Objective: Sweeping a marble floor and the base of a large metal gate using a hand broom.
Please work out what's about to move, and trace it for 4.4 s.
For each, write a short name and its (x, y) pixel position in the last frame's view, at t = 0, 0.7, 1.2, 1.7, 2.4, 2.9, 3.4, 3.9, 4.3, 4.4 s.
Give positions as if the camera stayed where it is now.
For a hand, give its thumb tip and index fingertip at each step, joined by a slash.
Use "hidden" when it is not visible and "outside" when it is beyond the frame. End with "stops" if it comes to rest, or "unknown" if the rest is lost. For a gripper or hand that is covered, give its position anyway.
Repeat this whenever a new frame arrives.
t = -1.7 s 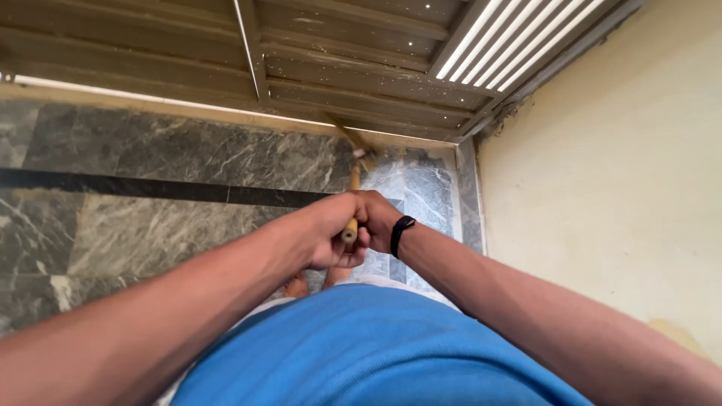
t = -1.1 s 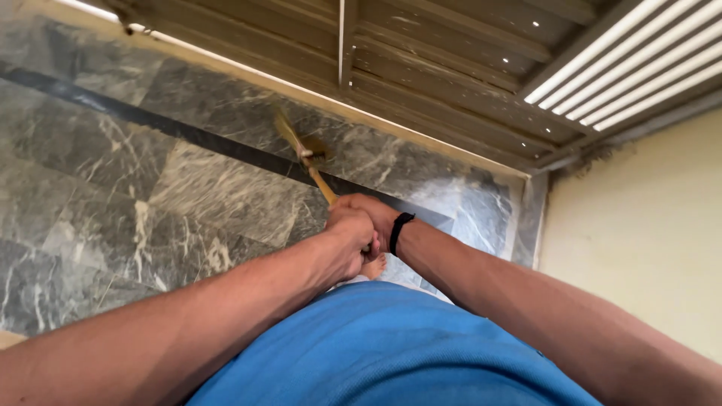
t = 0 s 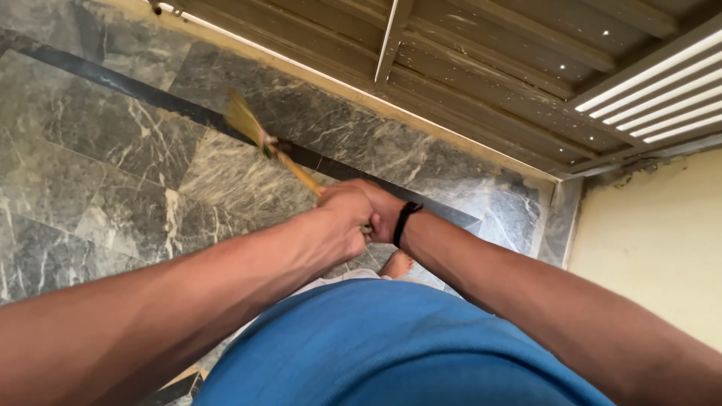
straw broom with wooden handle: (284, 161) (267, 151) (49, 112) (198, 137) (318, 128) (245, 80) (295, 89) (245, 67) outside outside
left hand: (353, 194)/(360, 198) (244, 178)/(252, 172) (193, 146)/(201, 143) (245, 152)/(250, 147) (311, 165)/(308, 162) (281, 120)/(280, 121) (291, 145)/(285, 146) (272, 102)/(270, 96) (222, 66)/(214, 61) (219, 64)/(207, 64)
right hand: (330, 189)/(328, 203) (232, 178)/(230, 180) (135, 149)/(141, 150) (229, 157)/(250, 157) (303, 154)/(294, 158) (252, 108)/(263, 114) (273, 127)/(286, 130) (255, 99)/(269, 105) (195, 47)/(207, 57) (196, 48)/(207, 59)

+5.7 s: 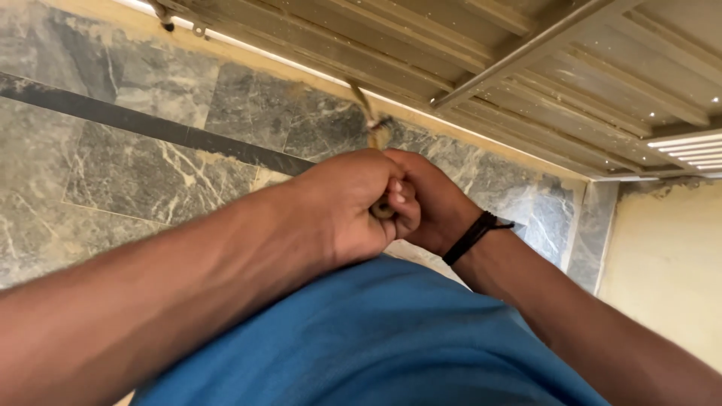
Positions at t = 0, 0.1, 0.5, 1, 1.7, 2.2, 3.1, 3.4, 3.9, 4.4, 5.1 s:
straw broom with wooden handle: (377, 134) (396, 138) (410, 143) (407, 146) (328, 126) (267, 130) (313, 126) (313, 122) (318, 121) (410, 153) (345, 226)
left hand: (404, 181)/(399, 172) (410, 180)/(404, 170) (417, 175)/(413, 171) (412, 171)/(408, 169) (368, 156)/(368, 149) (330, 154)/(335, 151) (378, 150)/(384, 146) (386, 149)/(387, 149) (397, 156)/(394, 155) (431, 204)/(415, 205) (384, 274)/(388, 274)
right hand: (382, 157)/(393, 176) (389, 157)/(404, 170) (398, 157)/(397, 168) (394, 159)/(390, 166) (346, 145)/(334, 159) (321, 141)/(323, 156) (356, 138)/(351, 148) (357, 139)/(348, 152) (364, 140)/(358, 148) (412, 183)/(393, 193) (367, 256)/(372, 273)

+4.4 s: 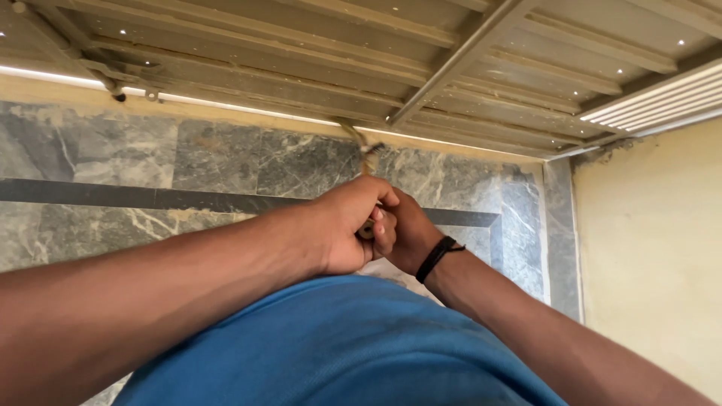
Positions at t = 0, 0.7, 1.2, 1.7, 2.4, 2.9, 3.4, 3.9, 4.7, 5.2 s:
straw broom with wooden handle: (368, 159) (324, 242) (395, 294) (253, 312) (143, 300) outside (12, 293) (64, 221) (55, 215) outside
left hand: (397, 200)/(382, 203) (372, 280)/(376, 279) (389, 340)/(388, 347) (267, 348)/(269, 358) (116, 380)/(107, 395) (3, 389)/(5, 391) (50, 377)/(40, 381) (91, 249)/(87, 246) (67, 243)/(56, 250) outside
right hand: (377, 187)/(362, 199) (352, 264)/(360, 279) (373, 324)/(376, 339) (241, 342)/(244, 362) (121, 338)/(117, 347) outside (8, 344)/(4, 360) (58, 245)/(61, 258) (34, 237)/(18, 258) outside

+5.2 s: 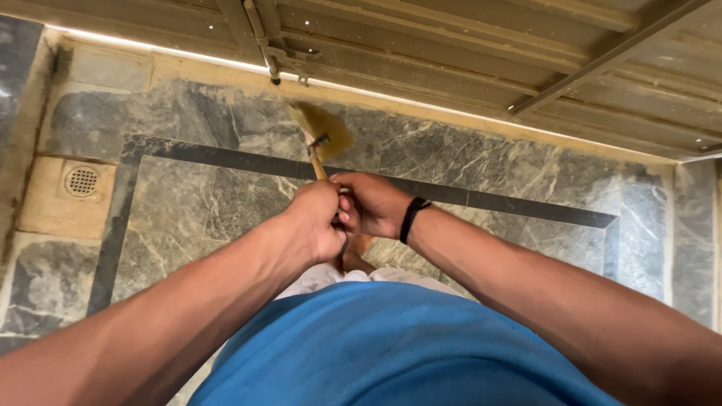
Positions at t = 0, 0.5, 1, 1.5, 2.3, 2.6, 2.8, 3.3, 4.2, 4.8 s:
straw broom with wooden handle: (315, 158) (350, 167) (228, 157) (168, 204) (40, 242) (76, 233) (147, 253) (154, 239) (199, 174) (71, 108)
left hand: (339, 188)/(345, 189) (329, 197)/(329, 202) (244, 184)/(246, 181) (191, 245)/(186, 260) (90, 291)/(99, 300) (109, 301)/(110, 314) (156, 302)/(132, 320) (165, 269)/(159, 275) (197, 198)/(198, 203) (114, 151)/(118, 154)
right hand: (334, 179)/(336, 191) (330, 194)/(316, 205) (233, 178)/(240, 188) (160, 234)/(157, 253) (55, 280)/(47, 298) (84, 280)/(83, 290) (128, 289)/(124, 310) (145, 267)/(142, 277) (186, 191)/(176, 203) (90, 140)/(84, 152)

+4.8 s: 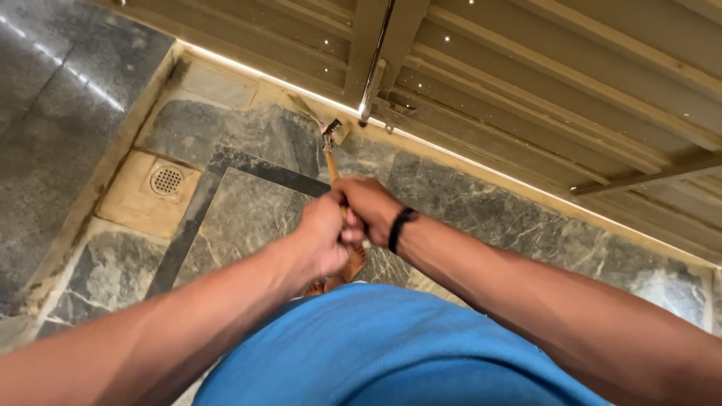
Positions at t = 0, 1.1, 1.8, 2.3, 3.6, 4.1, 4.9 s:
straw broom with wooden handle: (329, 156) (240, 109) (243, 171) (98, 135) (45, 132) (203, 224) (41, 114)
left hand: (342, 195)/(351, 200) (273, 172)/(277, 177) (239, 198)/(237, 197) (133, 183)/(132, 188) (88, 204)/(96, 214) (181, 236)/(168, 241) (88, 174)/(80, 176)
right hand: (336, 185)/(335, 196) (257, 157)/(259, 167) (234, 189)/(229, 199) (115, 170)/(118, 186) (53, 182)/(48, 191) (167, 221)/(154, 226) (46, 150)/(30, 166)

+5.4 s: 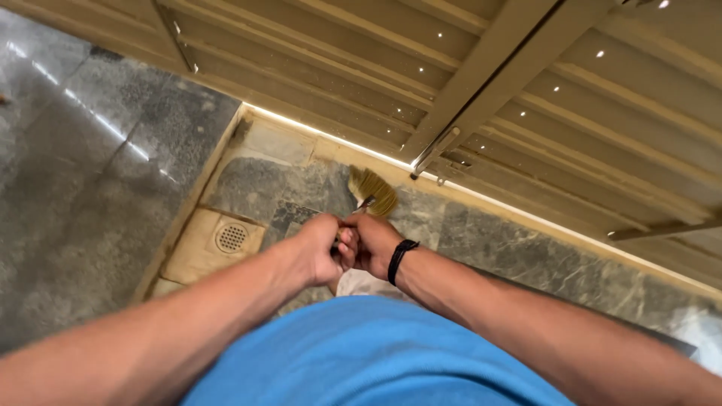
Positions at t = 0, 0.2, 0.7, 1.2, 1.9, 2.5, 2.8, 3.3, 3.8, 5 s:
straw broom with wooden handle: (362, 206) (339, 182) (280, 127) (325, 139) (294, 105) (264, 88) (267, 85) (238, 120) (222, 146) (180, 159)
left hand: (346, 226)/(349, 226) (327, 202)/(331, 200) (305, 163)/(306, 159) (319, 172)/(319, 174) (295, 139)/(302, 138) (283, 124)/(288, 122) (279, 116)/(282, 112) (252, 142)/(261, 137) (225, 180)/(227, 187) (190, 186)/(192, 186)
right hand: (345, 221)/(347, 228) (325, 198)/(324, 202) (294, 141)/(302, 147) (313, 160)/(311, 170) (294, 127)/(291, 137) (281, 108)/(286, 119) (278, 105)/(276, 116) (255, 131)/(258, 139) (213, 168)/(207, 182) (179, 182)/(185, 185)

